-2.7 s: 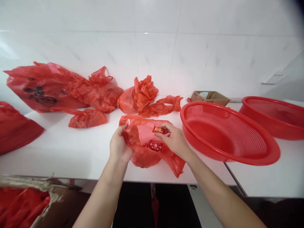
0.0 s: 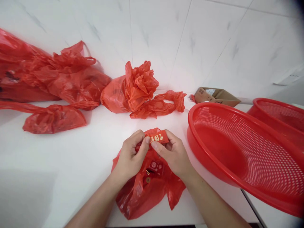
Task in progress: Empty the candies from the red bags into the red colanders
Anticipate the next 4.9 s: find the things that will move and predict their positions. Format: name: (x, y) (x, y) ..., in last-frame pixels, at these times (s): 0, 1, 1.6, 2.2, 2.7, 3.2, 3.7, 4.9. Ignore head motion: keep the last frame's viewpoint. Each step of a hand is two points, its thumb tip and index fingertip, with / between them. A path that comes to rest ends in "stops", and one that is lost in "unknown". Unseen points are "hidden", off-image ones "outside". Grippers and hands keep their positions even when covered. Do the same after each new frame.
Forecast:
small red plastic bag: (146, 184) (145, 185) (146, 186) (141, 188) (142, 188) (141, 188) (145, 184) (150, 191)
red candy with gold characters: (158, 137) (159, 140) (156, 140) (156, 141) (157, 141) (157, 142) (163, 145) (150, 167)
left hand: (149, 137)/(143, 150) (151, 138)/(147, 152) (150, 138)/(149, 153) (149, 138)/(149, 153) (150, 137)/(150, 152) (150, 139)/(149, 154) (155, 141)/(146, 156) (112, 171)/(114, 160)
right hand: (152, 142)/(154, 141) (153, 145)/(153, 150) (161, 137)/(156, 153) (162, 138)/(157, 156) (162, 139)/(162, 157) (163, 139)/(161, 159) (159, 142)/(162, 152) (162, 166)/(152, 161)

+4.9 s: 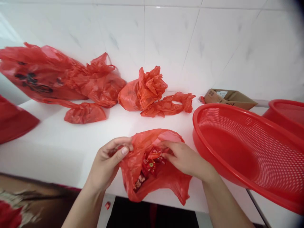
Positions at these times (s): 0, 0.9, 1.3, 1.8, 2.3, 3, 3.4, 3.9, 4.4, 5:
small red plastic bag: (153, 167) (147, 185) (148, 170) (148, 152) (145, 151) (149, 153) (137, 164) (138, 154) (146, 151) (148, 147)
left hand: (127, 148)/(128, 142) (94, 192)/(95, 188) unknown
right hand: (165, 155)/(157, 150) (221, 212)/(205, 209) (268, 94)/(265, 92) (230, 51)/(225, 45) (153, 104)/(146, 89) (147, 122)/(135, 119) (170, 149)/(173, 158) (163, 144)/(160, 149) (159, 135)/(156, 137) (164, 134)/(163, 137)

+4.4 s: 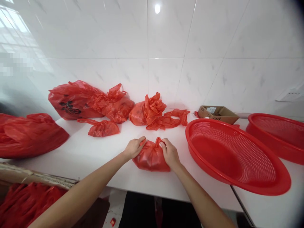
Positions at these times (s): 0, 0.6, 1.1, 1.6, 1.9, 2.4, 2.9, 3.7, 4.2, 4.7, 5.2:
small red plastic bag: (152, 156) (153, 154) (150, 151) (148, 152) (153, 151) (143, 149) outside (91, 139) (99, 130) stops
left hand: (146, 140)/(144, 145) (144, 148)/(149, 146) (135, 141)/(133, 149) (125, 147)/(124, 152) (145, 143)/(148, 135) (141, 144)/(142, 144) outside (90, 137)/(91, 134) (99, 149)/(95, 150) unknown
right hand: (161, 143)/(159, 145) (165, 144)/(165, 146) (171, 141)/(169, 144) (171, 141)/(169, 145) (172, 141)/(171, 144) (172, 141)/(173, 142) (171, 142)/(172, 143) (170, 142)/(171, 143) (169, 142)/(170, 144) (169, 142)/(168, 143) (202, 158)/(195, 154)

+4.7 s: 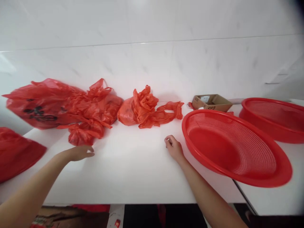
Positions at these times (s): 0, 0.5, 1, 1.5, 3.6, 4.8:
red plastic colander: (234, 147) (234, 147) (234, 147) (243, 144) outside outside
red plastic colander: (275, 118) (275, 118) (303, 116) outside (232, 133) (232, 133)
small red plastic bag: (165, 113) (165, 113) (165, 113) (165, 113) (175, 90) (158, 158)
bunch of red patterned candy packets: hidden hidden (277, 120) hidden (224, 147) (224, 147)
right hand: (166, 140)/(165, 141) (208, 163)/(199, 159) (283, 140)/(292, 137) (303, 134)/outside (179, 89)/(177, 91) (196, 164)/(194, 161)

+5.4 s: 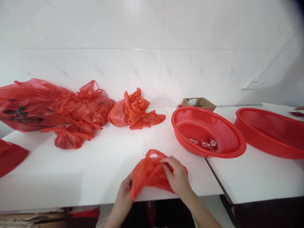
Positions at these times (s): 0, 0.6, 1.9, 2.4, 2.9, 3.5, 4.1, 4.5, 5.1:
small red plastic bag: (153, 174) (159, 164) (152, 175) (154, 170) (155, 170) (156, 170) (162, 172) (161, 172) (155, 174)
bunch of red patterned candy packets: (200, 144) (200, 144) hidden hidden (200, 126) (164, 167) (164, 171) stops
dark red candy packet: hidden hidden hidden hidden hidden hidden hidden (191, 138) (152, 168)
left hand: (143, 179)/(139, 182) (142, 172)/(141, 169) (125, 180)/(117, 164) (126, 177)/(124, 169) (125, 173)/(123, 164) (140, 175)/(128, 156) (141, 186)/(135, 163) (139, 186)/(131, 163) (135, 178)/(122, 162)
right hand: (165, 164)/(160, 163) (168, 165)/(163, 168) (188, 147)/(179, 141) unknown

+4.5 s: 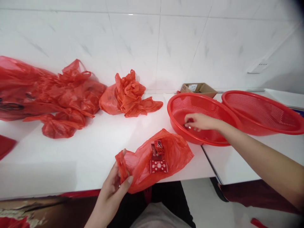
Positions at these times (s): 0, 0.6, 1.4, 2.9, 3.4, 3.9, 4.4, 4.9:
red plastic colander: (204, 119) (204, 121) (198, 129) stops
small red plastic bag: (156, 161) (149, 163) (148, 163) (146, 165) (146, 143) (145, 143) (148, 142) (148, 142)
dark red candy packet: (189, 126) (147, 156) (147, 156) (145, 154) (142, 127) (142, 131) stops
small red and gold candy: hidden (205, 141) (200, 135) hidden hidden hidden hidden hidden
left hand: (132, 175)/(125, 152) (128, 167)/(115, 151) (127, 173)/(113, 153) (124, 177)/(114, 155) (133, 126)/(133, 122) (139, 126)/(139, 130) (141, 127)/(142, 131) (140, 128)/(142, 133)
right hand: (185, 119)/(187, 119) (192, 147)/(190, 138) (202, 142)/(201, 141) (146, 156)/(142, 149) (139, 130)/(137, 124) (145, 123)/(146, 130) (146, 124)/(144, 133) (145, 125)/(146, 134)

